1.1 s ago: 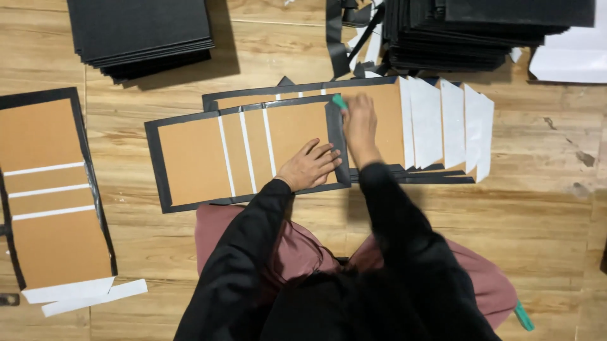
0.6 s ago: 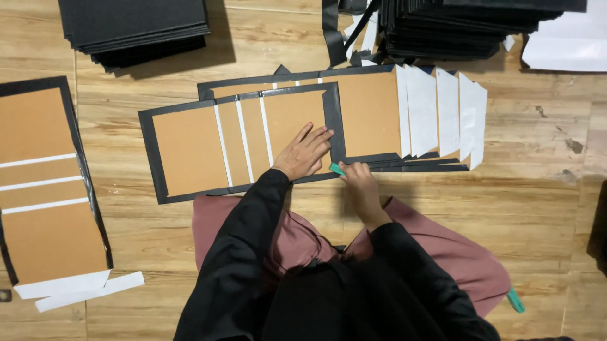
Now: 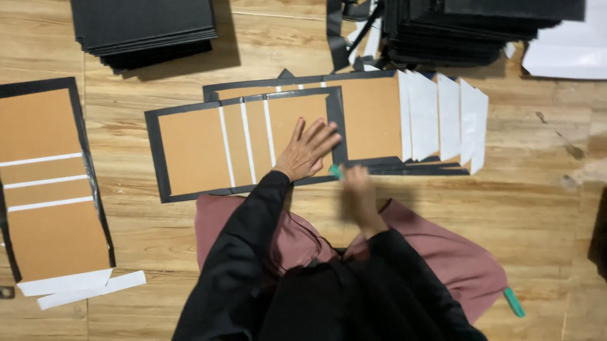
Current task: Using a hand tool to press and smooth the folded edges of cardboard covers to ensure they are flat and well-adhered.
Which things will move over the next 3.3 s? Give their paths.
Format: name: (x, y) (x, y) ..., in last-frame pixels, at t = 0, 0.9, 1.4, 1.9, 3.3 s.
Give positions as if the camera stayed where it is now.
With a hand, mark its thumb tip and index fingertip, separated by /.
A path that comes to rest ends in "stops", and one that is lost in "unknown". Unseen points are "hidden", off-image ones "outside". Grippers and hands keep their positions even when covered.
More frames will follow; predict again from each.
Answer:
green hand tool: (336, 171) (415, 170) (408, 168) (363, 88) (355, 158)
black-edged cardboard cover: (247, 144) (183, 142) stops
black-edged cardboard cover: (368, 118) (347, 111) (329, 117) (314, 114) (315, 112)
left hand: (324, 155)/(342, 138) (371, 156)/(402, 146) (359, 159)/(375, 149) (358, 156)/(357, 154) (345, 137)/(368, 118)
right hand: (342, 172)/(342, 166) (428, 165)/(416, 157) (420, 165)/(408, 158) (362, 100)/(368, 92) (365, 158)/(362, 146)

